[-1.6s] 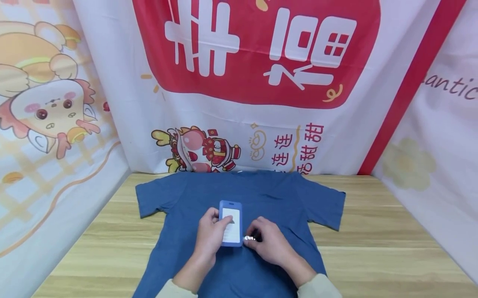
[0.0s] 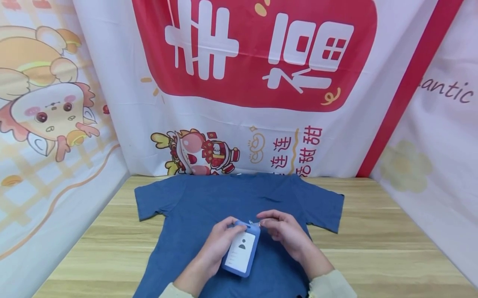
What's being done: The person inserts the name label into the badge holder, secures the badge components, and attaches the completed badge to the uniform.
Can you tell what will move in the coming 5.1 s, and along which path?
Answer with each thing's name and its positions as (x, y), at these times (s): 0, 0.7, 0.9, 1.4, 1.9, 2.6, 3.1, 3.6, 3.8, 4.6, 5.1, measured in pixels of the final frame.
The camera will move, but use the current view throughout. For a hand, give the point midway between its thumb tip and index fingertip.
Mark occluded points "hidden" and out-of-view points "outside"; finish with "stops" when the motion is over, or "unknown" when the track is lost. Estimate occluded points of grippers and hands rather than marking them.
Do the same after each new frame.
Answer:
blue ID badge holder: (242, 249) (245, 249) (247, 247) (250, 250) (251, 251) (254, 255) (258, 255) (254, 254) stops
metal badge clip with safety pin: (261, 223) (263, 222) (265, 219) (264, 211) (265, 212) (264, 214) (262, 217) (260, 215) stops
left hand: (243, 225) (246, 224) (246, 223) (248, 225) (251, 228) (254, 230) (256, 230) (254, 229) (254, 228) (257, 231) (253, 226)

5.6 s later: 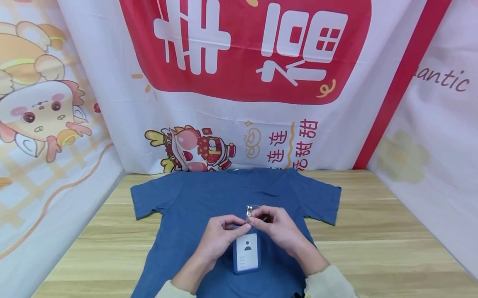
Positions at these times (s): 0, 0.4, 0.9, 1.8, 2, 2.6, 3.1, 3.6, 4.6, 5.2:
metal badge clip with safety pin: (249, 213) (247, 215) (240, 220) (238, 218) (240, 215) stops
left hand: (246, 223) (241, 213) (234, 211) (233, 210) (233, 207) (234, 207) (234, 207) (237, 209) (235, 208) (239, 211)
right hand: (245, 218) (243, 221) (237, 225) (237, 225) (238, 222) (238, 220) (240, 219) (242, 221) (242, 212) (248, 210)

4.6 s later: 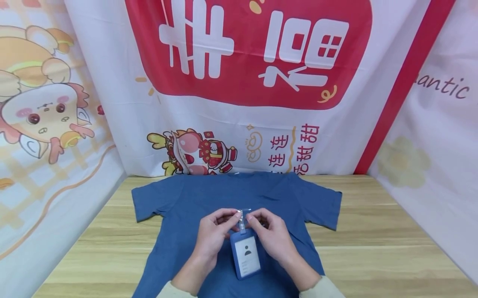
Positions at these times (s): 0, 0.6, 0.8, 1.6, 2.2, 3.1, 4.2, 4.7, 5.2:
blue ID badge holder: (246, 253) (250, 259) (250, 259) (253, 260) (254, 261) (254, 260) (256, 263) (255, 264) (253, 251)
metal badge clip with safety pin: (242, 217) (245, 220) (246, 220) (249, 221) (250, 221) (248, 221) (251, 224) (249, 224) (251, 210)
left hand: (236, 210) (240, 214) (241, 214) (243, 214) (245, 215) (243, 215) (246, 217) (247, 216) (249, 205)
right hand: (244, 215) (249, 213) (250, 212) (250, 212) (251, 212) (250, 212) (250, 214) (250, 214) (253, 204)

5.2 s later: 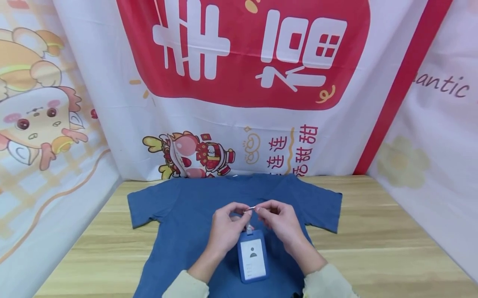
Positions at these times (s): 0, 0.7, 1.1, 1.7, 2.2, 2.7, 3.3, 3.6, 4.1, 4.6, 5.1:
blue ID badge holder: (252, 257) (252, 245) (252, 247) (251, 249) (251, 243) (253, 230) (259, 233) stops
metal badge clip with safety pin: (250, 214) (251, 213) (250, 215) (253, 211) (250, 207) (250, 198) (259, 204) stops
left hand: (247, 209) (250, 202) (250, 204) (250, 203) (246, 198) (245, 192) (254, 198) (249, 201) stops
right hand: (252, 207) (253, 200) (253, 201) (258, 198) (266, 196) (268, 197) stops

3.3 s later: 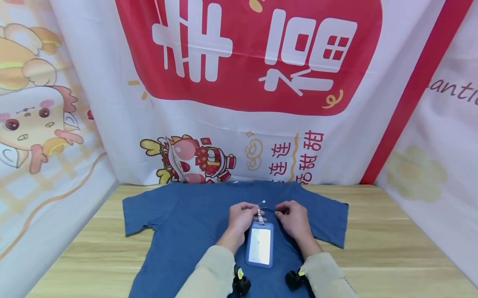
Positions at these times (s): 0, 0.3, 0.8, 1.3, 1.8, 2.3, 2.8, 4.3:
blue ID badge holder: (260, 245) (259, 243) (260, 246) (260, 245) (260, 245) (264, 245) (274, 242) (275, 242)

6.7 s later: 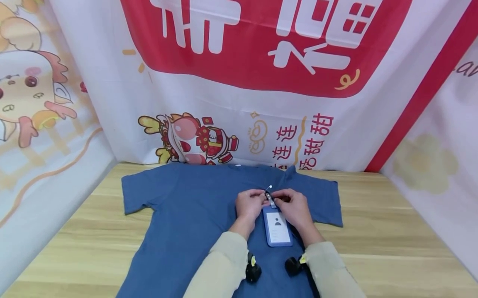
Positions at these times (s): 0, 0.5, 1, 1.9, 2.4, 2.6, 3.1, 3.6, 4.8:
left hand: (261, 193) (262, 192) (262, 191) (262, 191) (263, 192) (263, 193) (263, 193) (262, 195) (218, 198)
right hand: (270, 196) (270, 196) (270, 194) (266, 195) (266, 196) (265, 196) (266, 196) (272, 196) (283, 194)

